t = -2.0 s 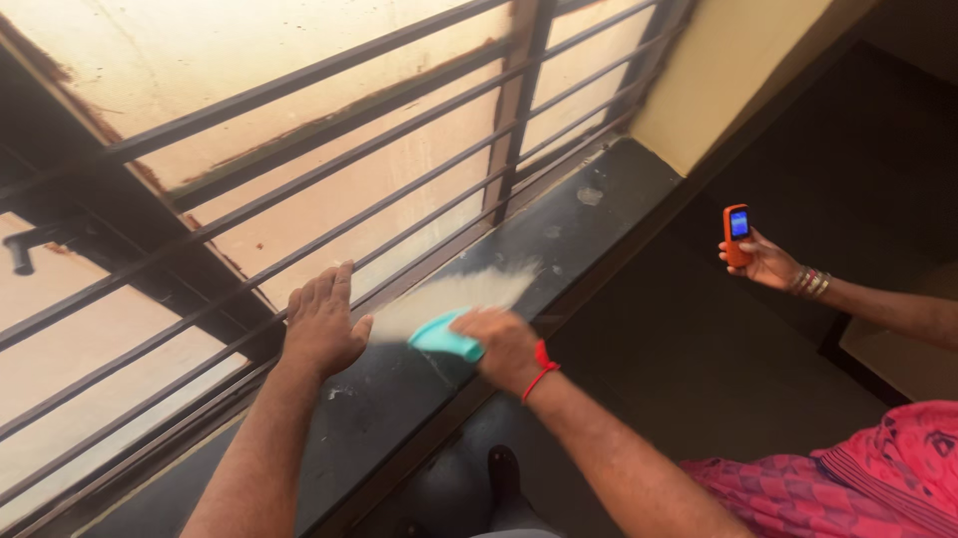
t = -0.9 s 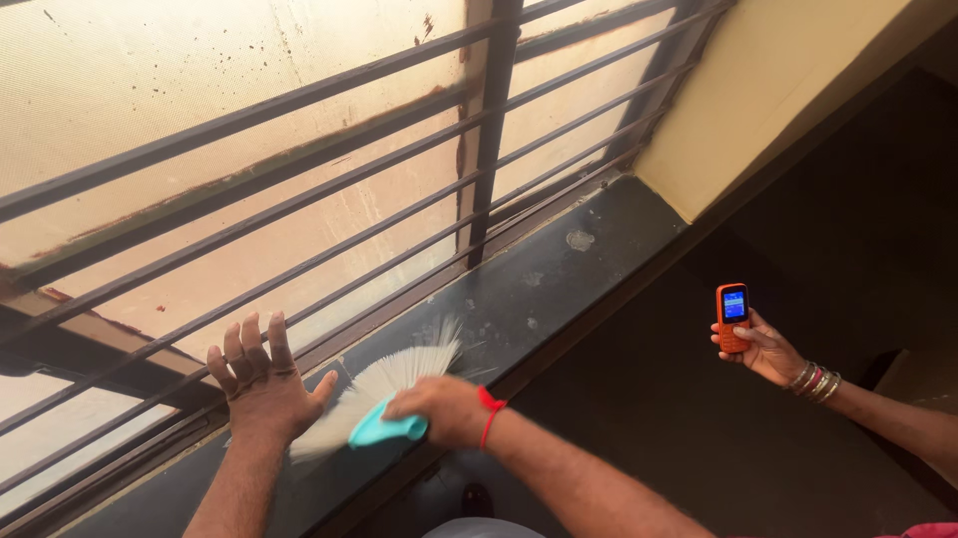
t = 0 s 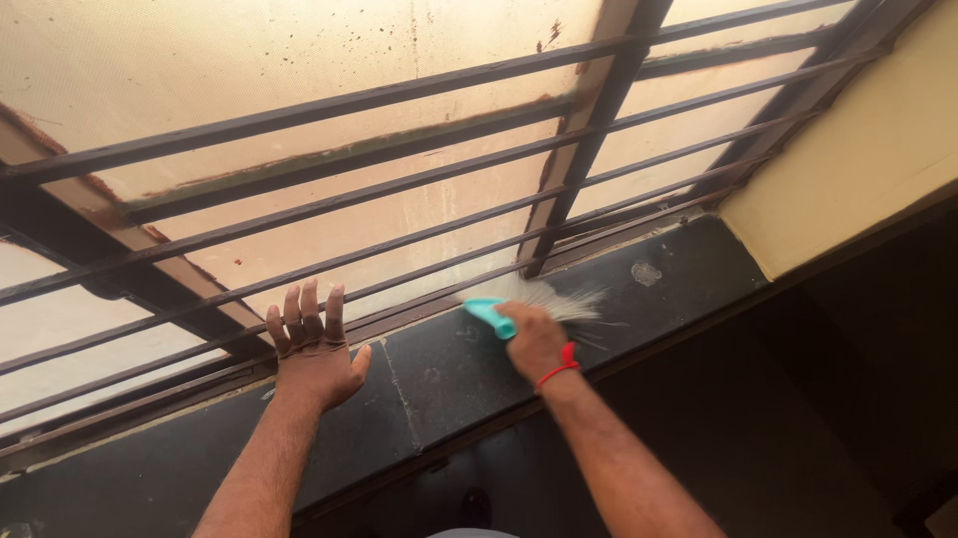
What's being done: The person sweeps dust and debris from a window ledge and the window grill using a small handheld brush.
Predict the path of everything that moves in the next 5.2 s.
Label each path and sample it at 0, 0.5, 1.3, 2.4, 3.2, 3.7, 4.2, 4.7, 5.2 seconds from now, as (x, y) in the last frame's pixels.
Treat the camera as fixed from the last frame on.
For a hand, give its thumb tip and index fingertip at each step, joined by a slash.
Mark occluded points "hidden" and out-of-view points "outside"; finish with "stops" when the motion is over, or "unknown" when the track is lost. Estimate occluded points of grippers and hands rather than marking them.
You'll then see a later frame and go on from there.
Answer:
teal hand brush with white bristles: (500, 306) (540, 211) (443, 155) (455, 199) (606, 235) (487, 260) (339, 379) (520, 274) (614, 244)
left hand: (362, 354)/(334, 289) (345, 358)/(332, 295) (322, 326)/(333, 295) (99, 280)/(107, 266) (272, 229)/(248, 218) (292, 245)/(255, 197) (264, 235)/(250, 198) (266, 241)/(250, 202) (269, 245)/(249, 206)
right hand: (510, 320)/(493, 306) (560, 267)/(568, 240) (443, 241)/(440, 205) (482, 266)/(481, 230) (584, 284)/(604, 256) (511, 299)/(516, 272) (401, 395)/(376, 372) (516, 319)/(532, 294) (613, 292)/(633, 269)

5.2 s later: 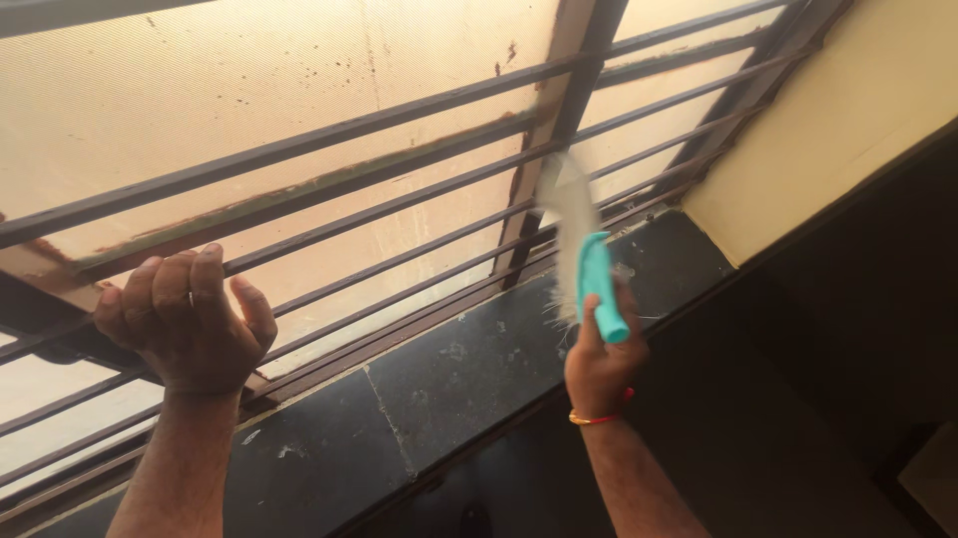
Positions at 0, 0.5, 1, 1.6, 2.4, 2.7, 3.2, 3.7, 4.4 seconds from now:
teal hand brush with white bristles: (587, 251) (289, 413) outside (27, 496) (179, 471) (273, 397) (220, 439) outside (112, 461)
left hand: (235, 292)/(209, 253) (113, 455)/(82, 416) outside (26, 465)/outside outside (6, 451)/outside outside outside outside/(9, 440)
right hand: (592, 297)/(608, 273) (352, 437)/(310, 422) outside (75, 537)/outside (213, 515)/(154, 513) (286, 469)/(291, 434) (236, 475)/(264, 443) outside (171, 502)/(122, 481)

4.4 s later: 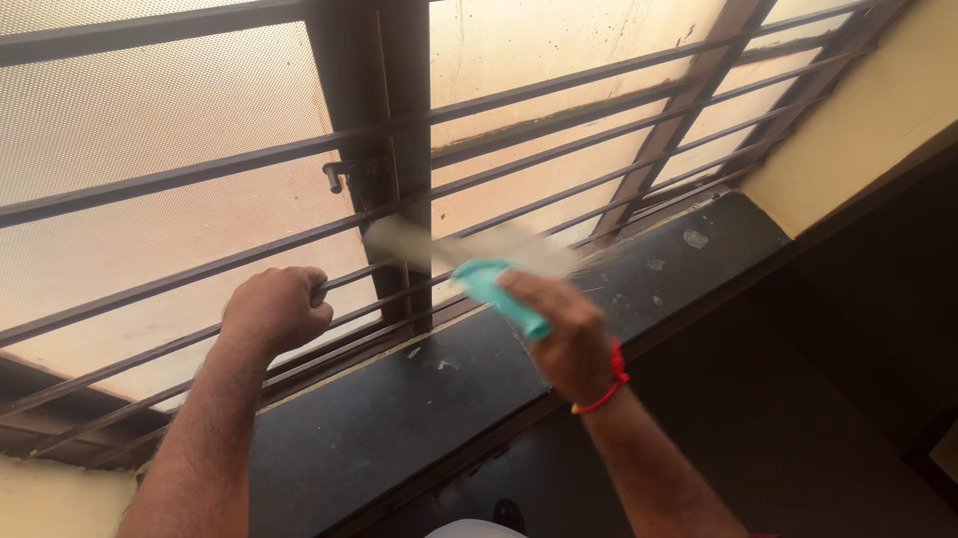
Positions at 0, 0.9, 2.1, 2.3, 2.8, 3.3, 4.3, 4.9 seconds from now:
teal hand brush with white bristles: (486, 269) (579, 247) (600, 261) (545, 284) (539, 280) (383, 402) (618, 280) (613, 269)
left hand: (316, 311)/(318, 299) (319, 307)/(312, 305) (303, 284)/(303, 295) (297, 283)/(298, 296) (313, 295)/(308, 295) (323, 320)/(313, 283) (319, 312)/(303, 291) (312, 324)/(299, 283)
right hand: (517, 305)/(505, 277) (584, 289)/(571, 258) (603, 292)/(591, 264) (555, 324)/(541, 295) (548, 315)/(537, 292) (397, 435)/(381, 426) (618, 300)/(607, 295) (628, 286)/(616, 275)

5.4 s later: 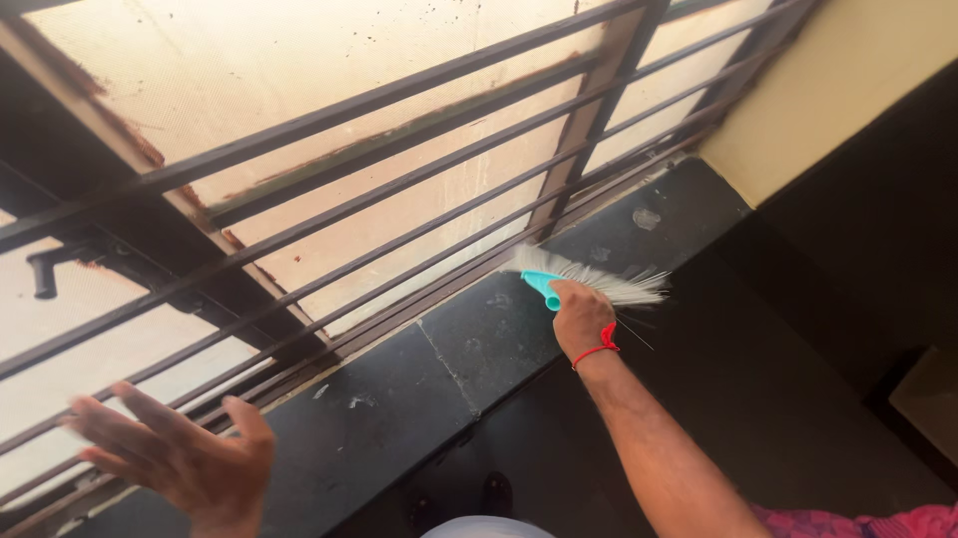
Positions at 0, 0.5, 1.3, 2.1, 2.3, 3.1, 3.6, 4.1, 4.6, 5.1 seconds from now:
teal hand brush with white bristles: (557, 279) (569, 276) (645, 216) (761, 150) (719, 178) (593, 241) (469, 295) (343, 426) outside outside
left hand: (225, 405)/(120, 391) (461, 345)/(448, 293) (527, 312)/(496, 245) (519, 318)/(485, 252) (518, 317)/(485, 252) (453, 325)/(432, 284) (397, 381)/(372, 357) (346, 436)/(367, 427) outside outside
right hand: (556, 292)/(544, 280) (589, 290)/(574, 277) (675, 229)/(659, 222) (773, 171)/(764, 154) (732, 186)/(720, 177) (616, 265)/(600, 253) (508, 316)/(487, 304) (391, 473)/(360, 444) (422, 444)/(409, 431) (386, 464)/(373, 450)

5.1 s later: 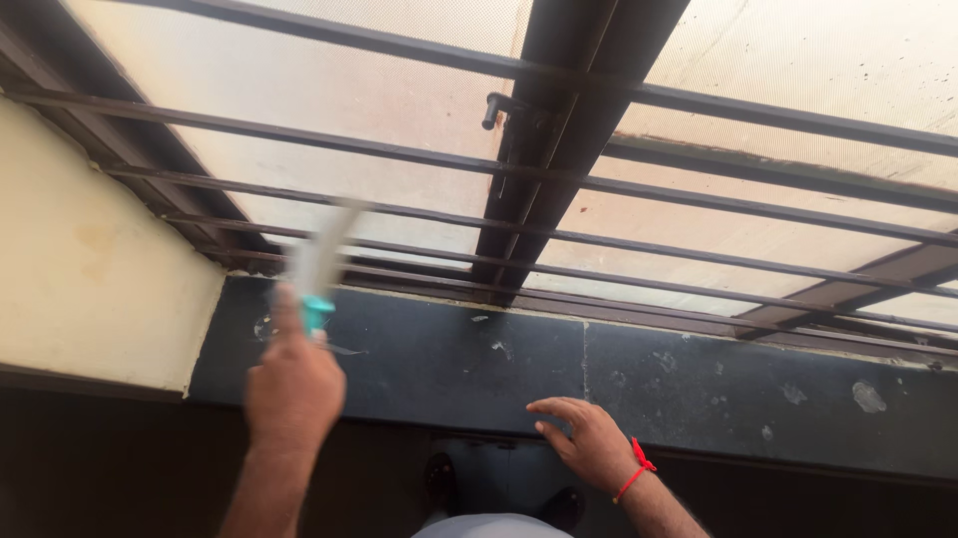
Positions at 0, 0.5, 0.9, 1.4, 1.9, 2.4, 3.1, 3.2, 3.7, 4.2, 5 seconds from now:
teal hand brush with white bristles: (316, 296) (375, 267) (361, 215) (626, 282) outside outside hidden hidden hidden hidden outside
left hand: (319, 332)/(281, 275) (375, 308)/(349, 264) (369, 265)/(347, 254) (647, 360)/(611, 257) (719, 89)/outside (741, 53)/outside (851, 5)/outside (855, 3)/outside outside (810, 1)/outside (806, 28)/outside
right hand: (536, 426)/(529, 408) (530, 413)/(520, 392) (530, 416)/(522, 387) (600, 342)/(637, 294) outside outside unknown

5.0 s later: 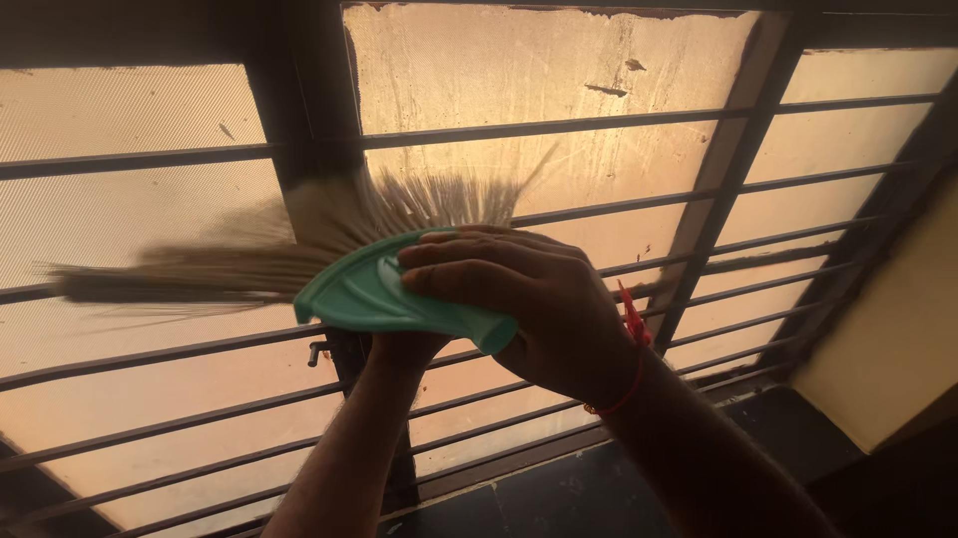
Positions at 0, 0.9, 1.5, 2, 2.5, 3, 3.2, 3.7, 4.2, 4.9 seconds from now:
teal hand brush with white bristles: (374, 254) (578, 266) (557, 325) (542, 340) (647, 332) (560, 358) (653, 334) (505, 441) (464, 433) (692, 412)
left hand: (459, 264)/(437, 232) (327, 286)/(314, 250) (436, 261)/(452, 226) (438, 257)/(451, 228) (441, 256)/(451, 231) (430, 256)/(446, 233) (432, 259)/(442, 236) (434, 259)/(447, 234) (436, 259)/(448, 234) (426, 262)/(441, 237)
right hand: (454, 305)/(438, 283) (631, 278)/(624, 267) (593, 352)/(586, 341) (570, 370)/(563, 354) (678, 351)/(676, 338) (590, 380)/(587, 368) (676, 365)/(671, 347) (541, 458)/(540, 450) (500, 451)/(491, 449) (705, 443)/(735, 449)

